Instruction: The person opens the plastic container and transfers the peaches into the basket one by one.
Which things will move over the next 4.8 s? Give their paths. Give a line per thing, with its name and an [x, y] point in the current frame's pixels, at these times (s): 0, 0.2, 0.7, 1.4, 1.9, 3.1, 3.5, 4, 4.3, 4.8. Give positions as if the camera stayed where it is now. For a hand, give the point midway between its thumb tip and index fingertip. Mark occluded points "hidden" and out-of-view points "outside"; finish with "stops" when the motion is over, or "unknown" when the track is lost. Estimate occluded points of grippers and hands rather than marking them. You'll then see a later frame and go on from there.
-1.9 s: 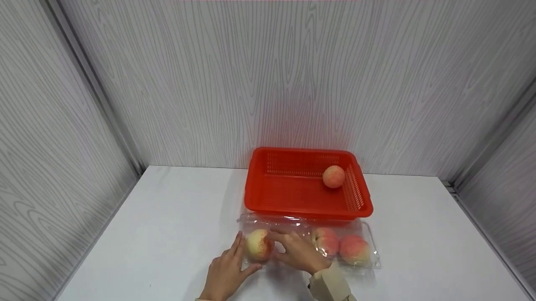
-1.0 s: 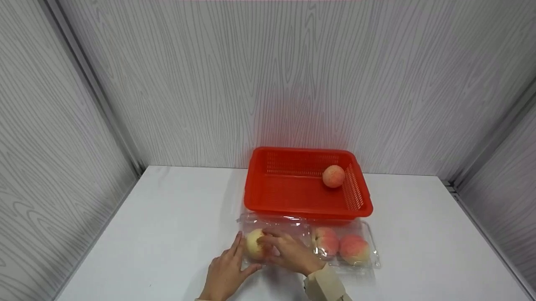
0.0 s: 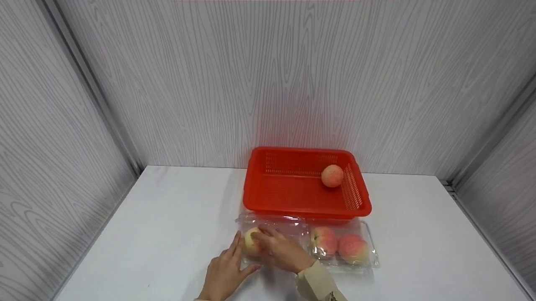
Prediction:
pink and yellow peach: [257, 243] [257, 245] [257, 246] [259, 247] [260, 246] [265, 245] [267, 244] [271, 243] [274, 243] [278, 243]
right hand: [250, 242] [247, 242] [249, 244] [250, 244] [251, 242] [255, 239] [257, 238] [258, 236] [263, 236] [268, 237]

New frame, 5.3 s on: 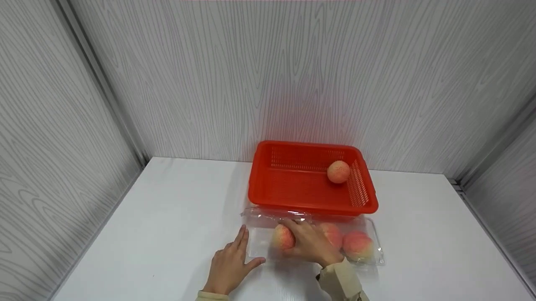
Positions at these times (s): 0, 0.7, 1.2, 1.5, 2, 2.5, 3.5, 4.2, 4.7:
pink and yellow peach: [285, 237] [287, 239] [289, 240] [291, 241] [294, 241] [298, 241] [311, 242] [319, 240] [323, 237]
right hand: [277, 232] [277, 234] [279, 237] [280, 237] [285, 238] [287, 238] [299, 240] [309, 236] [313, 234]

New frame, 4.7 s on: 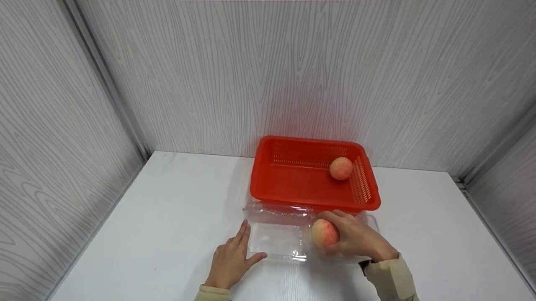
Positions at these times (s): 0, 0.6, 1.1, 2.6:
pink and yellow peach: [325, 233] [328, 227] [329, 222] [332, 206]
right hand: [315, 230] [319, 225] [320, 221] [319, 203]

